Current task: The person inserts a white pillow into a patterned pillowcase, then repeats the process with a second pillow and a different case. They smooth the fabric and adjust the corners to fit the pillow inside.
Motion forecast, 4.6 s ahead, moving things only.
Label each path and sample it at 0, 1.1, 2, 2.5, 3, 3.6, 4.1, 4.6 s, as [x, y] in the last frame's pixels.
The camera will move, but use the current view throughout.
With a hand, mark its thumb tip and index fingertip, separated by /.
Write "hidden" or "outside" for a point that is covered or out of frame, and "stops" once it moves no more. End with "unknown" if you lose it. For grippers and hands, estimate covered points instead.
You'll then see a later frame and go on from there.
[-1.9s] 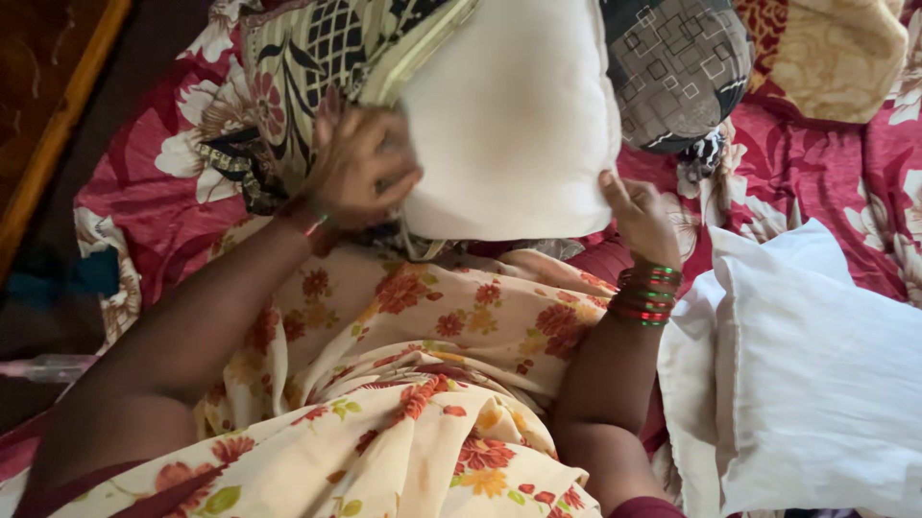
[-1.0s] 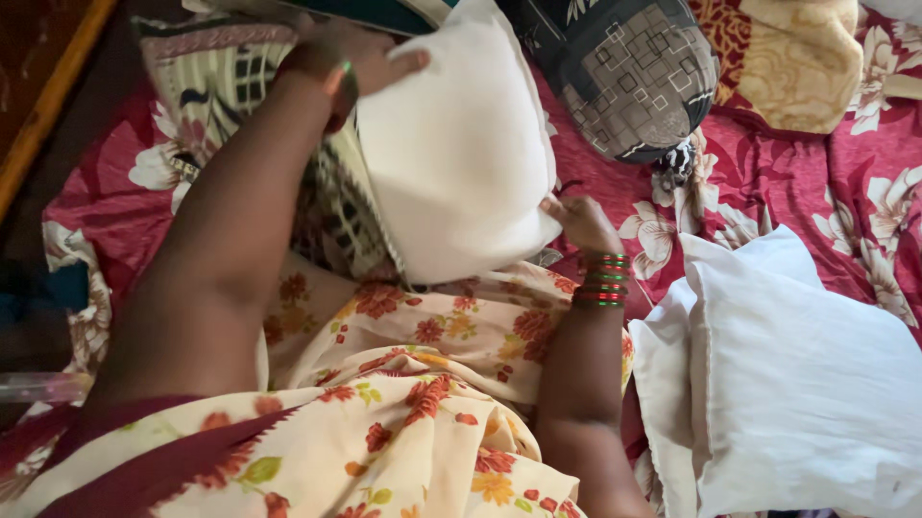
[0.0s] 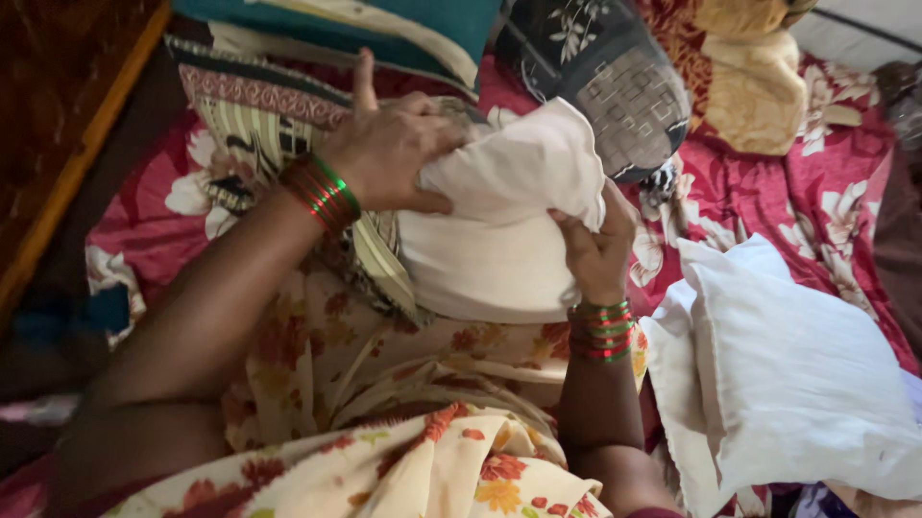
white pillow: hidden [434, 169] hidden [524, 179] [659, 201] [852, 227] [898, 235] [845, 332]
green floral pillowcase: [274, 137] [277, 152] [285, 161] [308, 175] [376, 173] [477, 174] [534, 197] [498, 195]
left hand: [440, 208]/[463, 135] [385, 160]/[401, 117] [90, 33]/[99, 37] outside [191, 9]/[180, 2] [561, 278]/[605, 269] [589, 292]/[631, 286] [552, 259]/[577, 258]
right hand: [558, 206]/[579, 172] [397, 149]/[432, 119] [444, 182]/[481, 163] [626, 158]/[648, 158] [738, 186]/[760, 197] [726, 211]/[759, 214] [865, 247]/[901, 261] [868, 328]/[902, 329]

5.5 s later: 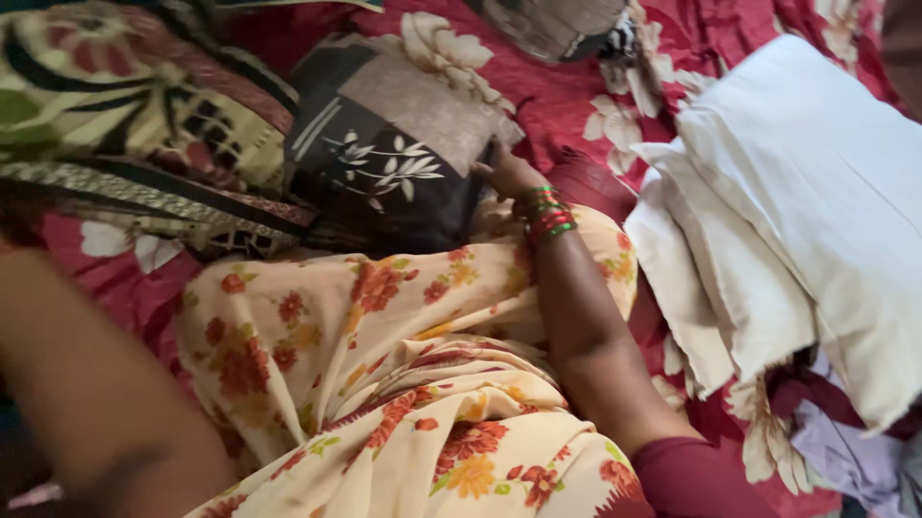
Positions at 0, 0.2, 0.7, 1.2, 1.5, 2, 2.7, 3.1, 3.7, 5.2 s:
green floral pillowcase: [137, 122] [135, 179] [154, 197] stops
black and grey leaf-print cushion: [396, 144] [381, 144] [351, 129] [397, 105] [466, 77] [408, 1] stops
maroon cushion: [591, 184] [591, 184] [591, 184] [591, 184] [580, 189] [563, 196] [540, 145] [378, 67] [414, 49] outside
brown vine-patterned cushion cover: hidden hidden hidden hidden hidden [501, 200] [485, 171] [355, 13] [335, 112] [312, 57]
left hand: [60, 56]/[39, 38] [126, 94]/[83, 70] [252, 125]/[206, 118] [293, 149]/[273, 124] [387, 164]/[339, 94] [463, 208]/[463, 189] [474, 188]/[476, 189] [335, 45]/[351, 49] [427, 172]/[432, 141] [388, 111]/[380, 83]
right hand: [475, 167]/[499, 135] [477, 163]/[505, 132] [459, 151]/[485, 116] [481, 145]/[513, 93] [568, 99]/[611, 64] [561, 178]/[576, 179] [556, 106]/[569, 96] outside [524, 85]/[536, 66] [629, 37]/[605, 16]

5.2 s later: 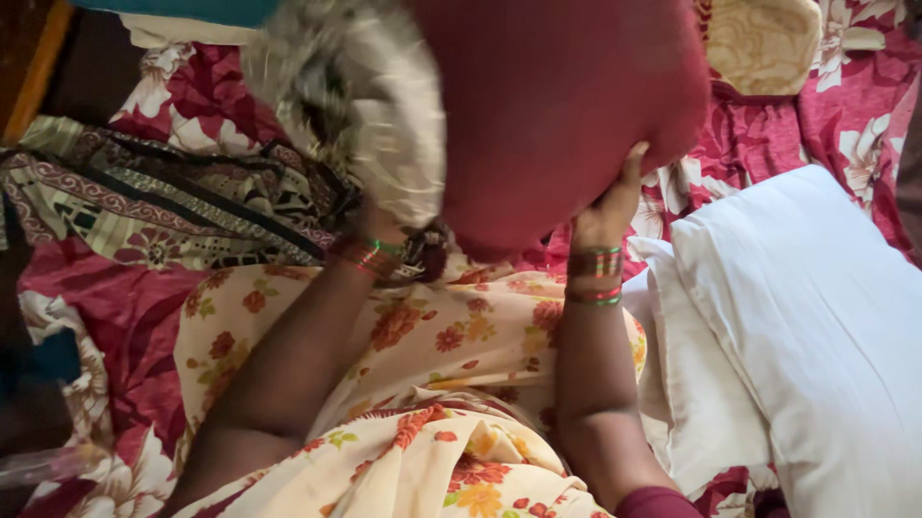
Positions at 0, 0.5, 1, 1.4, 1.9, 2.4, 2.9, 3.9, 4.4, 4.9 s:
maroon cushion: [555, 101] [597, 73] [585, 87] stops
brown vine-patterned cushion cover: [353, 101] [380, 105] [386, 118] [398, 125] [401, 136] [449, 198] [428, 126] [406, 114] [366, 126] [362, 123]
left hand: [410, 161]/[409, 134] [398, 177]/[398, 166] [409, 170]/[408, 175] [439, 203]/[442, 190] [459, 228]/[458, 202] [429, 204]/[411, 155] [346, 122]/[357, 124] [332, 122]/[288, 85] [388, 172]/[397, 142] [369, 144]/[364, 111]
right hand: [643, 147]/[626, 122] [576, 156]/[568, 151] [457, 208]/[474, 172] [455, 213]/[495, 154] [459, 215]/[464, 181] [496, 225]/[495, 208] [514, 132]/[501, 121] [501, 102]/[521, 62] [423, 172]/[422, 135] [402, 177]/[422, 113]

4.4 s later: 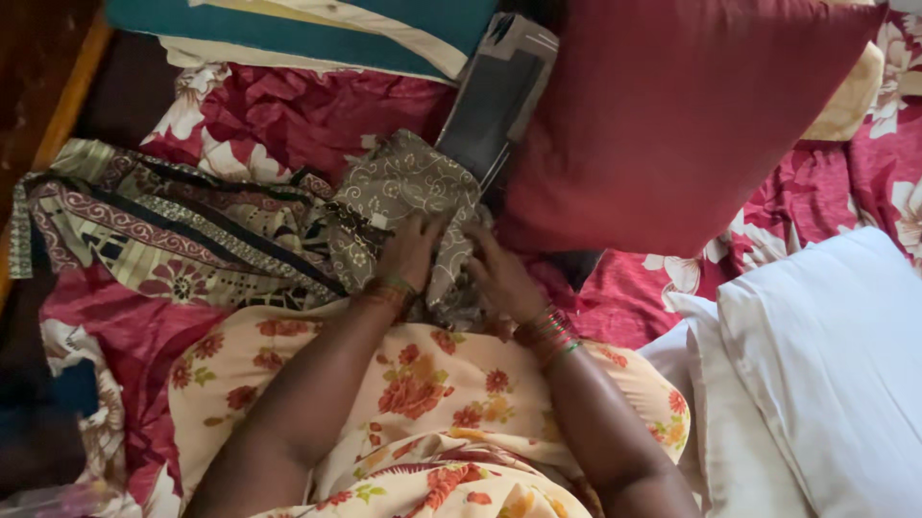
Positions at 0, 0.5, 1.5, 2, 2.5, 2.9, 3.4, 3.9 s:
brown vine-patterned cushion cover: [411, 209] [411, 219] [504, 271] [493, 290] [469, 285] [496, 289] [440, 294] [456, 295]
left hand: [427, 246]/[438, 216] [414, 230]/[411, 198] [480, 281]/[466, 253] [470, 262]/[473, 246] [429, 254]/[433, 238] [465, 290]/[455, 258] [404, 257]/[410, 245] [420, 272]/[431, 251]
right hand: [471, 261]/[470, 221] [453, 277]/[476, 208] [552, 265]/[544, 248] [535, 275]/[535, 272] [525, 268]/[516, 265] [526, 262]/[521, 258] [462, 319]/[448, 300] [487, 295]/[472, 273]

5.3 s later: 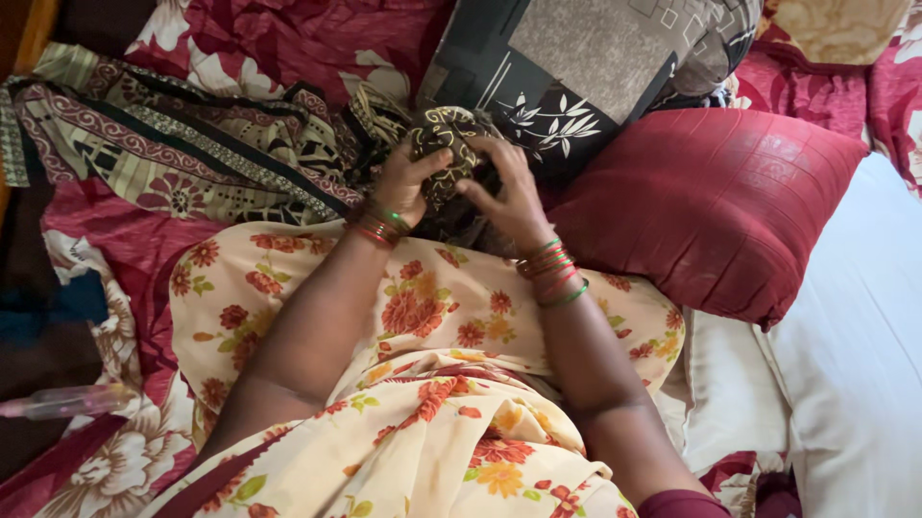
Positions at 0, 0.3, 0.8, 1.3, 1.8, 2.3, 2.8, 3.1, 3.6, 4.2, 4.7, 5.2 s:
brown vine-patterned cushion cover: [449, 155] [439, 138] [458, 142] [456, 141] [482, 143] [484, 143] [473, 150] [489, 152] [483, 192] [475, 182] [482, 185] [482, 175]
left hand: [446, 151]/[449, 130] [376, 124]/[404, 100] [441, 157]/[467, 144] [455, 158]/[470, 158] [437, 170]/[437, 147] [441, 123]/[442, 119] [400, 141]/[395, 100] [418, 135]/[422, 133] [465, 191]/[459, 163] [429, 137]/[451, 151] [450, 173]/[445, 149] [456, 151]/[461, 137]
right hand: [468, 182]/[480, 143] [518, 163]/[527, 125] [481, 179]/[496, 152] [484, 177]/[495, 161] [577, 133]/[578, 136] [526, 151]/[581, 109] [546, 135]/[551, 164] [565, 135]/[576, 126] [498, 171]/[494, 174] [524, 145]/[520, 131] [550, 138]/[548, 116] [499, 187]/[483, 182]

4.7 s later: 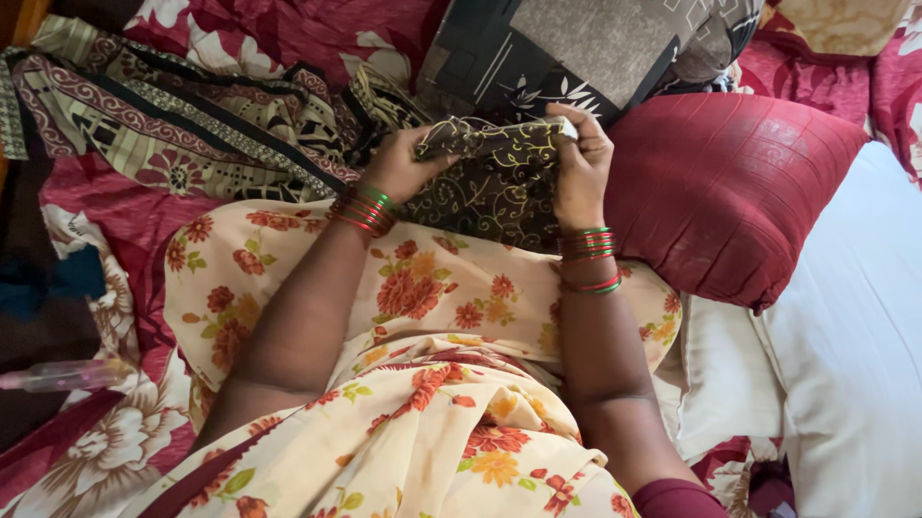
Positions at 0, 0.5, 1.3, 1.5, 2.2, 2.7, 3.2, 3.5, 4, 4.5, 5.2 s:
brown vine-patterned cushion cover: [487, 173] [487, 161] [523, 161] [518, 165] [508, 162] [487, 157] [482, 154] [478, 157] [476, 154] [471, 159] [490, 132]
left hand: [455, 159]/[450, 134] [461, 136]/[467, 122] [531, 195]/[530, 167] [511, 177]/[510, 146] [512, 167]/[488, 105] [468, 116]/[482, 125] [478, 147]/[474, 130] [467, 154]/[465, 138] [467, 147]/[474, 132] [444, 119]/[452, 121] [415, 122]/[424, 114]
right hand: [557, 126]/[557, 103] [504, 175]/[488, 169] [520, 160]/[529, 115] [506, 160]/[516, 123] [492, 168]/[504, 132] [505, 144]/[505, 145] [493, 150]/[508, 138] [491, 156]/[505, 145] [494, 152]/[492, 139] [510, 141]/[508, 145] [619, 109]/[685, 81]

